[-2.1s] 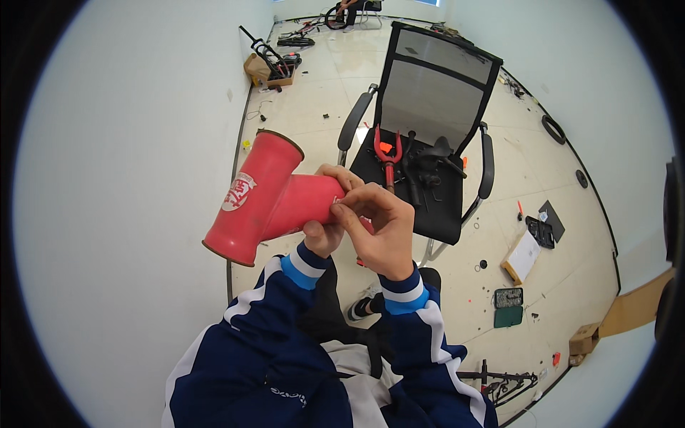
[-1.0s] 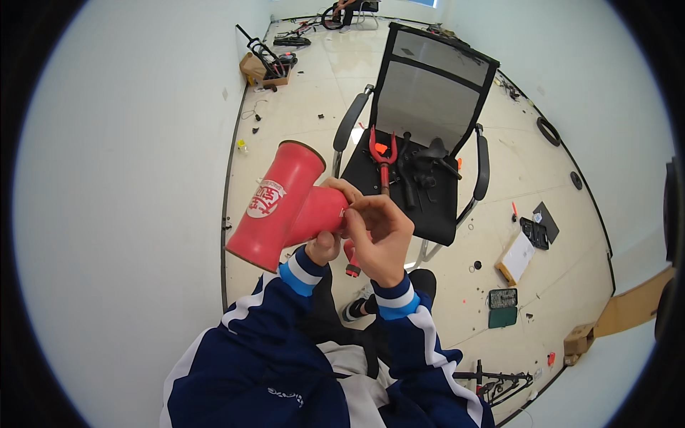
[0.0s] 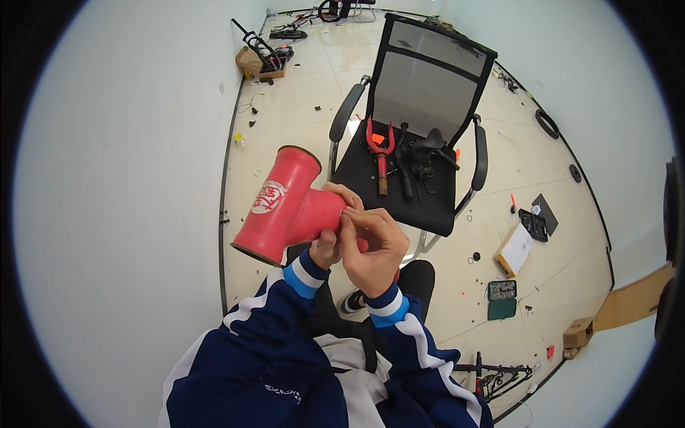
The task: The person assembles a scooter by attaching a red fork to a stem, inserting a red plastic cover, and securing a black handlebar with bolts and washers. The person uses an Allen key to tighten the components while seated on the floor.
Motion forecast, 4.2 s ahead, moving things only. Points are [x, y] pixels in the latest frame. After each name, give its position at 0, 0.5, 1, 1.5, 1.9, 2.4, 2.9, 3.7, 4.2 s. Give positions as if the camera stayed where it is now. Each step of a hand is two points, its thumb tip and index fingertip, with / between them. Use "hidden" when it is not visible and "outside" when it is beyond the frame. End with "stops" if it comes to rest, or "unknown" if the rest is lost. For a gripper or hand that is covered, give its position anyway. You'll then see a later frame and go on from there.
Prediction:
red bike frame: [314, 214] [317, 219] [328, 224] [325, 224] [328, 223] [333, 233] stops
white lettering sticker: [345, 213] [347, 217] [350, 221] [352, 225] hidden hidden hidden hidden [354, 229]
left hand: [324, 242]/[351, 201] [333, 248]/[346, 202] [350, 249]/[350, 207] [346, 252]/[355, 210] [349, 253]/[354, 209] [345, 238]/[353, 212] [360, 250]/[358, 213] [353, 261]/[359, 218] [351, 265]/[356, 216]
right hand: [346, 220]/[347, 212] [345, 230]/[346, 217] [351, 232]/[354, 219] [360, 228]/[362, 219] [356, 233]/[356, 223] [355, 239]/[359, 225] [357, 237]/[359, 229] [359, 237]/[361, 231] [354, 234]/[357, 231]

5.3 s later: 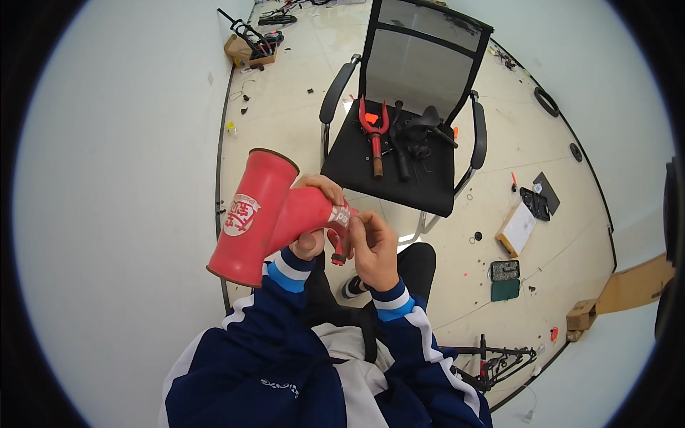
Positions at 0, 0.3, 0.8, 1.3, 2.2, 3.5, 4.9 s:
red bike frame: [300, 212] [297, 212] [289, 206] [275, 199] [279, 189] [272, 185] [357, 236]
white lettering sticker: [340, 215] [341, 221] [350, 228] [350, 231] [476, 222] hidden hidden
left hand: [300, 247]/[327, 193] [289, 249]/[323, 195] [238, 229]/[297, 188] [193, 206]/[255, 175] [177, 194]/[233, 164] [206, 203]/[275, 168] [391, 244]/[397, 224]
right hand: [351, 221]/[347, 228] [353, 231]/[351, 235] [379, 242]/[375, 250] [399, 249]/[396, 256] [482, 216]/[478, 221] [297, 237]/[294, 194] [378, 249]/[379, 224]

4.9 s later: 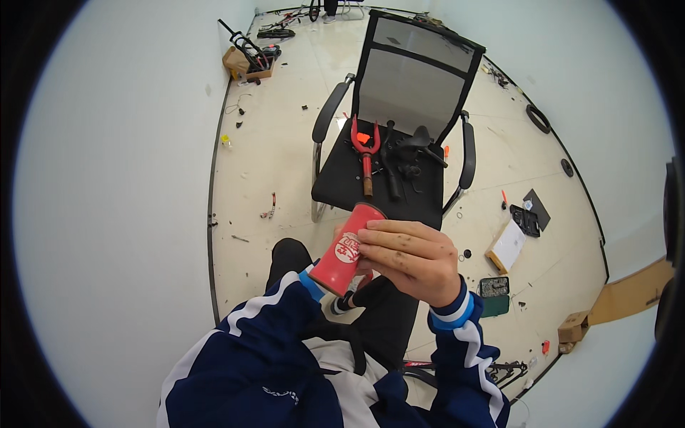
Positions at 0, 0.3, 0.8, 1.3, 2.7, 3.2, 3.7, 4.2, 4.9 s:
red bike frame: [346, 255] [359, 268] [352, 266] [339, 216] [314, 198] [309, 201] [304, 204] [279, 203] [296, 208]
left hand: [378, 263]/[386, 243] [387, 268]/[391, 247] [387, 271]/[389, 249] [350, 232]/[360, 213] [315, 161]/[324, 165] [307, 163]/[318, 170] [309, 171]/[314, 173] [277, 159]/[285, 165] [296, 169]/[305, 174]
right hand: [365, 268]/[366, 245] [378, 277]/[370, 260] [373, 270]/[362, 257] [397, 239]/[396, 226] [333, 217]/[334, 207] [322, 215]/[324, 207] [315, 237]/[314, 226] [367, 260]/[367, 252] [328, 217]/[326, 208]

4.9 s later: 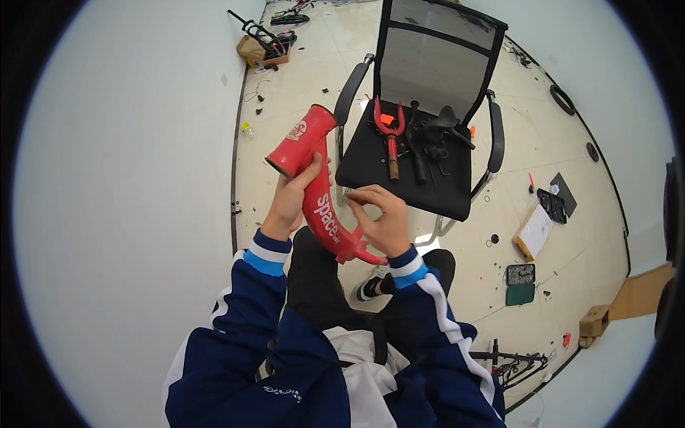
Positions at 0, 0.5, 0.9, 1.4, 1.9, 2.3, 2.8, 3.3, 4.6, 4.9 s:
red bike frame: [318, 196] [324, 197] [324, 198] [322, 198] [322, 203] [325, 205] [327, 205] [327, 207] [333, 213] [334, 212]
left hand: [316, 155]/[327, 159] [320, 160]/[333, 164] [319, 160]/[331, 164] [318, 164]/[330, 164] [321, 168]/[333, 166] [324, 169]/[338, 169] [331, 170]/[341, 170] [329, 173]/[341, 172] [341, 180]/[348, 179] [342, 179]/[348, 176]
right hand: [352, 204]/[350, 195] [341, 206]/[341, 198] [340, 209]/[339, 199] [339, 208]/[339, 199] [337, 211]/[340, 198] [341, 215]/[346, 202] [346, 218]/[347, 206] [345, 219]/[346, 206] [351, 225]/[354, 212] [348, 223]/[350, 212]

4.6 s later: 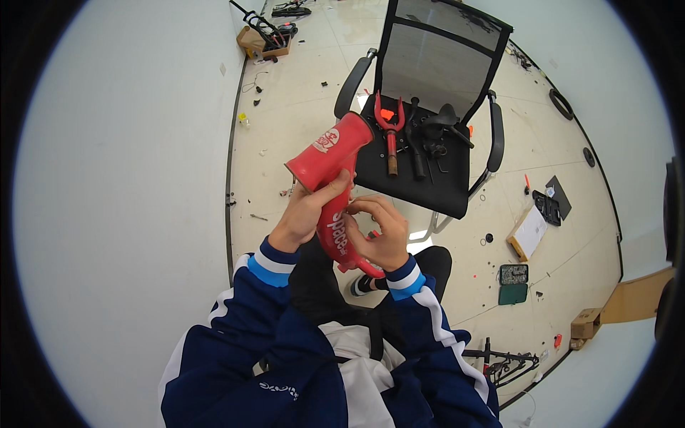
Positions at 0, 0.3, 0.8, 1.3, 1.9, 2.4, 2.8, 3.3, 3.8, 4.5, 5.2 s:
right hand: [351, 218]/[355, 206] [349, 216]/[351, 205] [348, 217]/[347, 203] [351, 215]/[353, 202] [347, 215]/[346, 199] [348, 219]/[349, 206] [352, 236]/[349, 223] [350, 219]/[349, 206] [354, 223]/[350, 214] [352, 222]/[350, 211] [348, 247]/[347, 229]

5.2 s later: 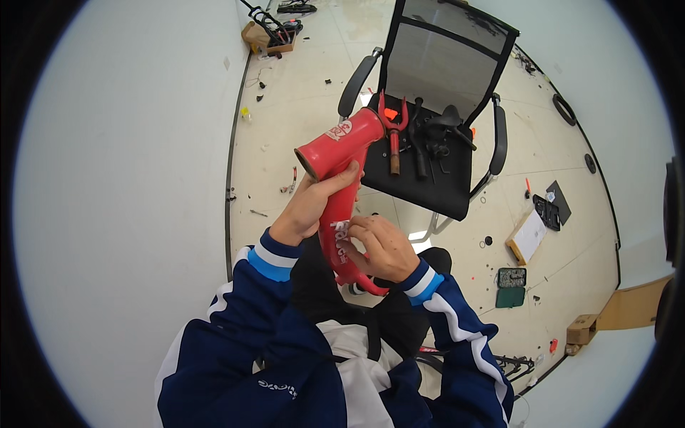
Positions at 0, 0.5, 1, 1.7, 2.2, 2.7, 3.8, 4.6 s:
red bike frame: [338, 203] [337, 204] [333, 212] [301, 199] [280, 191] [309, 186] [354, 225] [360, 217]
white lettering sticker: [341, 238] [337, 238] [335, 244] [337, 253] [420, 276] [472, 240] [484, 185] [484, 176]
left hand: [354, 163]/[361, 167] [358, 163]/[360, 168] [361, 175]/[351, 173] [307, 146]/[304, 147] [272, 135]/[270, 139] [307, 142]/[305, 146] [365, 228]/[357, 228] [362, 238]/[355, 221]
right hand: [349, 245]/[349, 227] [352, 233]/[344, 215] [348, 252]/[344, 241] [365, 280]/[360, 271] [435, 275]/[434, 265] [467, 238]/[475, 240] [473, 187]/[481, 193] [360, 209]/[378, 196]

